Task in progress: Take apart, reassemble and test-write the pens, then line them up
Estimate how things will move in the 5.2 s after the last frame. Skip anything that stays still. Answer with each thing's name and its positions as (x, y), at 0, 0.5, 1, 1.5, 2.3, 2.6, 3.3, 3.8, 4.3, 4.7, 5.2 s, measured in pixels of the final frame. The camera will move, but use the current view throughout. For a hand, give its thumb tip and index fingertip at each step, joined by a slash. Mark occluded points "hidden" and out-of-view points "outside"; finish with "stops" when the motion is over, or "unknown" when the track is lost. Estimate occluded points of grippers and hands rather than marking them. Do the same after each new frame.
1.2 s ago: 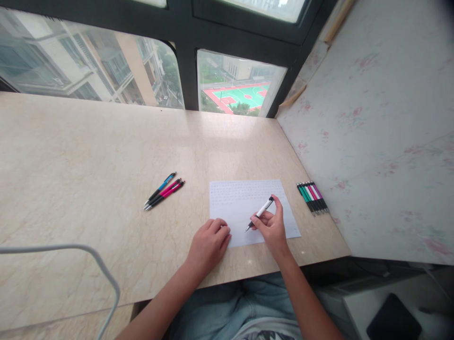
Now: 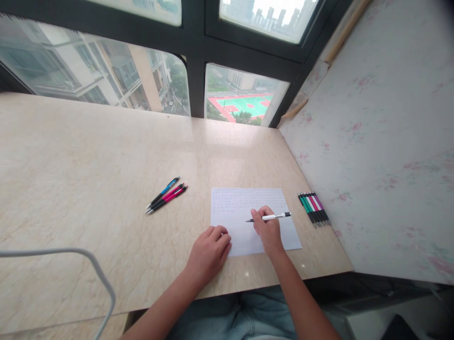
white pen with black grip: (269, 217) (255, 210) (253, 210) (254, 210) (254, 210) (254, 210) (255, 210) (253, 210) (253, 211) (268, 208) (278, 219)
right hand: (253, 210)/(261, 219) (243, 201)/(241, 211) (241, 203)/(244, 215) (243, 202)/(245, 215) (242, 203)/(246, 215) (242, 202)/(245, 215) (243, 203)/(246, 215) (243, 203)/(246, 216) (244, 203)/(248, 216) (261, 196)/(254, 205) (273, 211)/(280, 201)

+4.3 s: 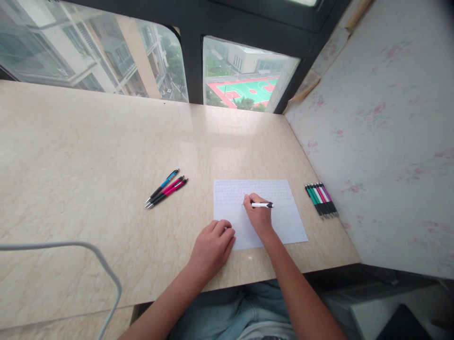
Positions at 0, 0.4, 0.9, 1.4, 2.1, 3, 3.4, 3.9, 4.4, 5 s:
white pen with black grip: (258, 205) (274, 202) (284, 213) (303, 209) (300, 209) (313, 200) stops
bright pink pen: (171, 190) (171, 190) (171, 190) (171, 190) (171, 190) (171, 190) (171, 190) (172, 191) (191, 202) (209, 201)
dark red pen with black grip: (167, 190) (167, 190) (167, 190) (167, 190) (167, 190) (167, 190) (167, 190) (169, 189) (192, 196) (190, 200)
blue pen with black grip: (162, 186) (162, 186) (162, 186) (162, 186) (162, 186) (162, 186) (162, 186) (162, 186) (188, 194) (194, 198)
left hand: (232, 237)/(234, 239) (232, 237)/(234, 239) (232, 236)/(233, 237) (233, 235)/(233, 235) (233, 235)/(233, 234) (233, 235)/(234, 235) (228, 235)/(233, 235) (174, 196)/(175, 186) (193, 205)/(194, 203) (212, 206)/(208, 201)
right hand: (248, 196)/(252, 210) (266, 189)/(258, 199) (279, 206)/(286, 193) (296, 211)/(299, 196) (305, 219)/(304, 219) (316, 209)/(314, 209) (305, 218)/(303, 215) (309, 217)/(305, 215) (309, 217)/(307, 214) (314, 218)/(311, 215)

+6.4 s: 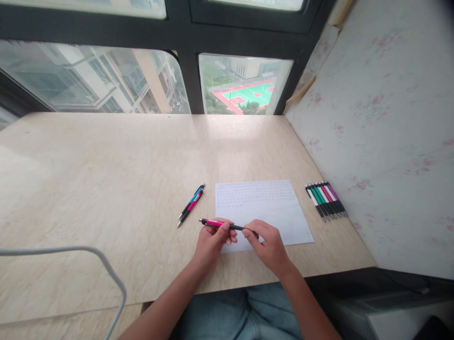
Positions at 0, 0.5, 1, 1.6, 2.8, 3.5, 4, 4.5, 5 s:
bright pink pen: (216, 224) (213, 224) (214, 225) (202, 223) (210, 220) (209, 220) (216, 224) stops
small silver pen tip cone: (249, 225) (247, 223) (250, 226) (247, 216) (241, 212) stops
black rubber grip sleeve: (238, 228) (237, 224) (237, 225) (224, 217) (248, 225) (244, 208) stops
black front barrel tube: hidden hidden hidden hidden (232, 221) (231, 221) (239, 226) (240, 225) (242, 227)
left hand: (229, 224)/(232, 226) (229, 224)/(230, 222) (228, 223)/(231, 222) (217, 218)/(217, 217) (221, 222)/(224, 217) (220, 220)/(222, 217) (229, 226)/(231, 224) (228, 225)/(230, 222) (231, 227)/(232, 224)
right hand: (246, 232)/(243, 239) (245, 227)/(244, 220) (252, 227)/(250, 228) (250, 218)/(245, 217) (254, 229)/(251, 227) (249, 210)/(247, 210) (245, 227)/(243, 234) (246, 228)/(243, 229) (245, 229)/(245, 220)

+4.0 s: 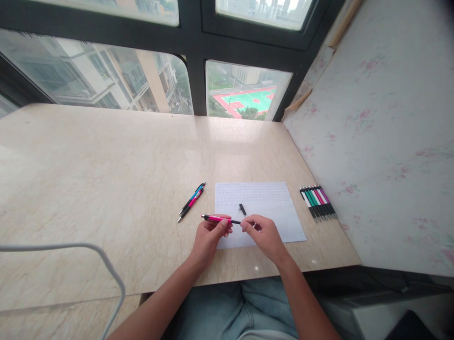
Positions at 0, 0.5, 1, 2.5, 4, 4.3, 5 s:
black front barrel tube: (238, 222) (239, 221) (241, 222) (242, 224) (242, 225) (247, 221) (254, 208)
left hand: (229, 221)/(230, 220) (228, 220)/(230, 218) (231, 222)/(231, 219) (234, 227)/(234, 224) (232, 224)/(233, 221) (227, 218)/(228, 217) (223, 215)/(223, 214)
right hand: (243, 223)/(242, 230) (244, 223)/(242, 225) (244, 225)/(243, 216) (244, 224)/(242, 231) (245, 227)/(243, 231) (250, 225)/(247, 224) (254, 208)/(254, 208)

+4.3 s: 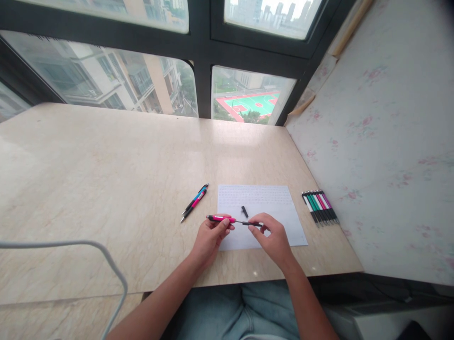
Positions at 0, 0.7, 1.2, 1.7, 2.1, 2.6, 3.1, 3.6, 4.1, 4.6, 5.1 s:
black front barrel tube: (250, 223) (257, 210) (249, 215) stops
thin ink refill: (239, 222) (240, 218) (242, 223) (246, 225) (237, 215) (242, 224) (264, 218) (255, 219) stops
left hand: (230, 219)/(231, 218) (226, 216)/(227, 215) (230, 219)/(229, 217) (234, 223)/(233, 220) (224, 214)/(222, 212) (233, 221)/(230, 217) (228, 217)/(227, 215) (237, 226)/(234, 228) (235, 227)/(232, 227) stops
right hand: (253, 227)/(250, 226) (257, 211)/(256, 210) (250, 223)/(248, 227) (251, 224)/(249, 229) (264, 211)/(262, 215) (248, 225)/(245, 224) (270, 223)/(267, 224) (249, 223)/(243, 224) (242, 225)/(237, 228) (259, 213)/(254, 211) (251, 223)/(245, 219)

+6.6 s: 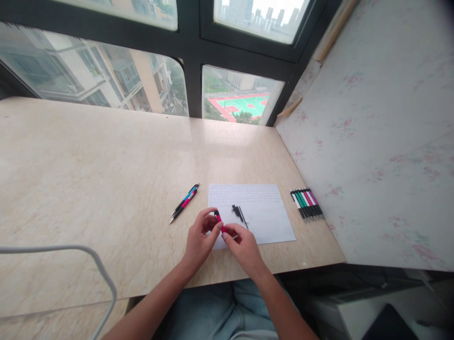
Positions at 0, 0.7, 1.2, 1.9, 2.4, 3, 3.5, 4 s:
bright pink pen: (220, 222) (252, 215) stops
dark red pen with black grip: (184, 205) (184, 205) (184, 205) (184, 205) (189, 199) (191, 206) (196, 212) (196, 211)
left hand: (222, 225)/(218, 212) (223, 228)/(224, 222) (224, 229)/(226, 226) (225, 229)/(228, 228) (189, 207)/(191, 201) (191, 209)/(194, 203) (198, 212)/(200, 211) (200, 213)/(201, 210)
right hand: (224, 235)/(220, 232) (256, 221)/(257, 223) (267, 220)/(265, 225) stops

